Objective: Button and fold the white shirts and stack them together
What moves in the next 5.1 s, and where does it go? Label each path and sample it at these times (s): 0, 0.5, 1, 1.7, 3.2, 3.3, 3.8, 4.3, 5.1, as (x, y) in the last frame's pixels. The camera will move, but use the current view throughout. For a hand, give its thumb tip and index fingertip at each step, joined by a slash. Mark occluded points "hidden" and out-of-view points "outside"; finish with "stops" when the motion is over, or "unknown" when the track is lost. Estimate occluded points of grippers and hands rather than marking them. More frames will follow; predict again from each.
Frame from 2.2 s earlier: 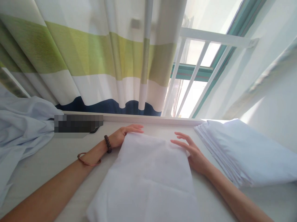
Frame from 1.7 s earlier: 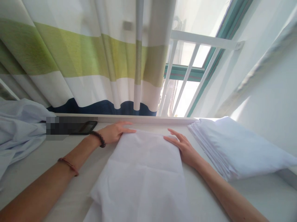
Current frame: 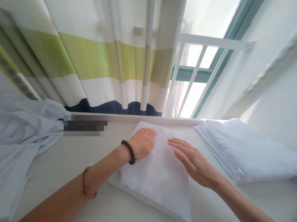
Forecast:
white shirt: (155, 170) (155, 163) (156, 168) (156, 163) (157, 164) (158, 166) (160, 161) (161, 153) (228, 162)
left hand: (155, 142)/(157, 137) (157, 141)/(154, 127) (151, 138)/(150, 128) (151, 160)/(153, 144) (148, 150)/(146, 134) (149, 152)/(148, 135) (149, 169)/(153, 151) (137, 139)/(134, 137) (179, 138)/(182, 138)
right hand: (174, 155)/(167, 146) (166, 154)/(166, 138) (164, 143)/(164, 131) (164, 161)/(166, 143) (163, 141)/(165, 131) (163, 140)/(165, 130) (179, 157)/(183, 154) (186, 150)/(178, 142) (255, 138)/(233, 130)

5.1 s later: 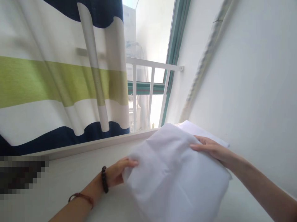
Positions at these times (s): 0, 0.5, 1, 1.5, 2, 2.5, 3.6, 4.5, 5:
white shirt: (176, 176) (194, 139) (194, 137) (195, 138) (196, 142) (195, 143) (159, 143) hidden hidden
left hand: (138, 163)/(144, 159) (175, 128)/(169, 125) (175, 131)/(166, 124) (199, 162)/(206, 153) (191, 135)/(190, 132) (187, 139)/(178, 128) outside/(81, 205) outside unknown
right hand: (191, 145)/(180, 140) (206, 128)/(206, 125) (206, 128)/(204, 125) (217, 134)/(218, 133) (205, 128)/(203, 123) (198, 133)/(198, 125) (110, 183)/(111, 172) (109, 190)/(110, 173) (109, 189)/(112, 173)

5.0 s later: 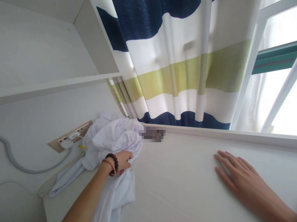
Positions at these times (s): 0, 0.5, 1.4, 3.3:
white shirt: (118, 182) (175, 181) (196, 152) (247, 176)
left hand: (132, 166)/(131, 163) (179, 153)/(174, 152) (137, 140)/(135, 145) unknown
right hand: (216, 170)/(214, 156) (205, 185)/(199, 161) (254, 148)/(256, 133) (204, 165)/(204, 165)

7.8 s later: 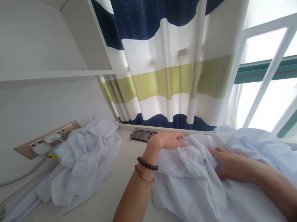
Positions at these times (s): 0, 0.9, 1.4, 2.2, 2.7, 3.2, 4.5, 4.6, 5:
white shirt: (223, 179) (207, 173) (216, 178) (216, 171) (222, 165) (245, 185) (214, 173) (213, 172) (217, 167)
crumpled white shirt: (84, 163) (89, 167) (77, 168) (114, 139) stops
left hand: (187, 142)/(183, 137) (125, 160)/(126, 147) (117, 145)/(121, 138) (194, 132)/(191, 135) (202, 134)/(200, 140) (204, 171)/(201, 171) (188, 117)/(188, 117) (195, 122)/(190, 116) (178, 112)/(170, 101)

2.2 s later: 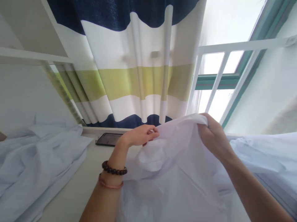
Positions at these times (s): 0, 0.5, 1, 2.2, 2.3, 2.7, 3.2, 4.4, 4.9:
white shirt: (176, 173) (180, 167) (197, 181) (175, 174) (174, 174) (177, 168) (176, 174) (184, 173) (219, 170)
left hand: (160, 136)/(159, 138) (166, 138)/(165, 144) (168, 174)/(165, 174) (153, 121)/(154, 121) (159, 127)/(156, 120) (145, 116)/(139, 104) (173, 131)/(168, 119) (163, 157)/(162, 136) (137, 146)/(141, 134)
right hand: (195, 121)/(191, 122) (207, 113)/(197, 111) (198, 134)/(192, 122) (183, 142)/(183, 128) (181, 150)/(176, 141) (224, 115)/(224, 111) (178, 139)/(173, 141) (190, 163)/(182, 146) (275, 140)/(265, 132)

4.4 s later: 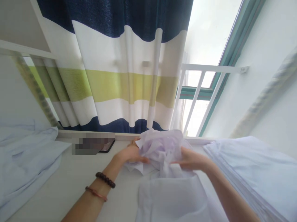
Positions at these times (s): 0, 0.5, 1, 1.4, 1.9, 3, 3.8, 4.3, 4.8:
white shirt: (167, 176) (194, 168) (164, 186) (162, 189) (162, 172) (155, 189) (159, 186) (171, 189) (167, 189)
left hand: (149, 161)/(149, 140) (123, 149)/(128, 138) (130, 123)/(128, 122) (161, 148)/(158, 142) (135, 134)/(137, 135) (124, 173)/(124, 174) (109, 199)/(114, 185) unknown
right hand: (173, 166)/(166, 150) (232, 142)/(227, 136) (206, 129)/(206, 125) (171, 145)/(170, 147) (194, 137)/(191, 138) (158, 152)/(166, 164) (178, 127)/(173, 130) (162, 156)/(167, 155) (173, 152)/(166, 149)

